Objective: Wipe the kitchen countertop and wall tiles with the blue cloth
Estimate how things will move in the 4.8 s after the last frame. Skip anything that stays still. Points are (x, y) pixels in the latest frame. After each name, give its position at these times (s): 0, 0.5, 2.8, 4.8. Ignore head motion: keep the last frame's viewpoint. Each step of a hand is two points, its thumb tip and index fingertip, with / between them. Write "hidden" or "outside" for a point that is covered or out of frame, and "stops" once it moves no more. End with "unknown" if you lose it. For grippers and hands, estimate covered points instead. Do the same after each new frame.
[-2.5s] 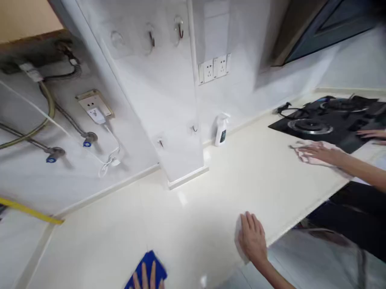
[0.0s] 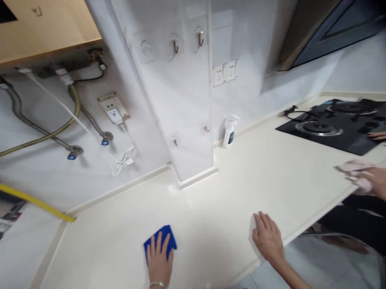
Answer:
blue cloth: (160, 244) (127, 246) (156, 203) (160, 191)
left hand: (168, 250)/(168, 235) (130, 242)/(125, 233) (165, 198)/(158, 194) (166, 187)/(165, 180)

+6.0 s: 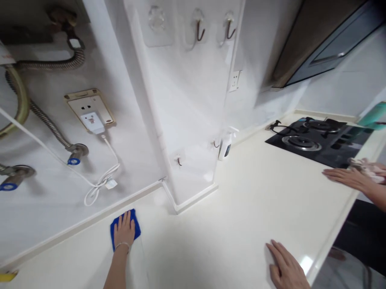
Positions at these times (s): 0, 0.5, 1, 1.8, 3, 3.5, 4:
blue cloth: (125, 230) (183, 271) (244, 260) (282, 205) (217, 174) (212, 168) (229, 179)
left hand: (132, 220)/(129, 211) (192, 270)/(191, 249) (243, 262)/(247, 245) unknown
right hand: (273, 265)/(268, 243) (273, 263)/(267, 243) (278, 263)/(270, 239) (274, 206)/(270, 193) (211, 176)/(211, 168) (207, 169)/(202, 167) (224, 181)/(218, 175)

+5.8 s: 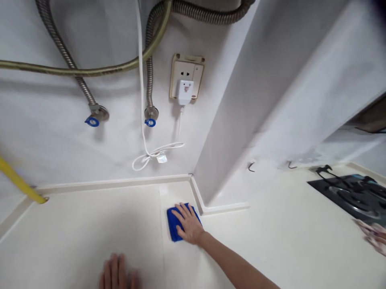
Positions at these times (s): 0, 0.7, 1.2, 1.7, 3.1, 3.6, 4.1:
blue cloth: (183, 222) (172, 196) (162, 245) outside (64, 255) (124, 229) outside
right hand: (178, 228)/(172, 211) (165, 197)/(168, 185) (150, 259)/(149, 233) outside/(178, 277) unknown

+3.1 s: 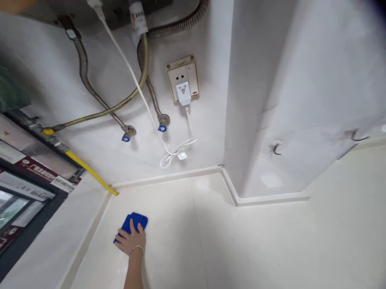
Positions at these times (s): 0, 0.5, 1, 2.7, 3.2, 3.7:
blue cloth: (131, 228) (165, 214) (268, 288) (137, 199) (188, 190) (224, 229)
left hand: (137, 225)/(129, 222) (173, 214)/(167, 205) outside/(271, 275) (145, 191)/(138, 188) (198, 189)/(193, 180) (245, 240)/(240, 219)

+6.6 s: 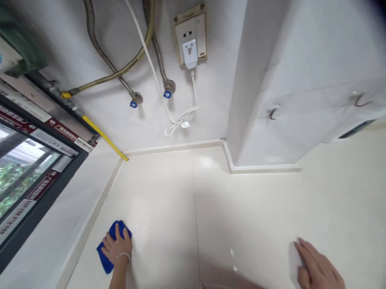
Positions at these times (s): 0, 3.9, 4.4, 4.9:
blue cloth: (114, 246) (111, 205) (95, 264) (111, 288)
left hand: (123, 229)/(116, 227) (117, 202)/(113, 197) (103, 254)/(93, 252) (125, 274)/(112, 271)

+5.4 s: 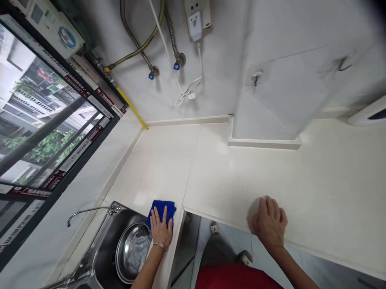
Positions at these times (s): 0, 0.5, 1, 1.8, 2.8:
blue cloth: (162, 214) (178, 214) (189, 208) (284, 226) (290, 223)
left hand: (168, 218)/(165, 207) (178, 213)/(180, 203) (198, 210)/(203, 200) (295, 240)/(328, 240) (296, 238)/(330, 234)
right hand: (258, 214)/(262, 199) (259, 214)/(259, 197) (269, 223)/(261, 207) outside outside/(350, 286)

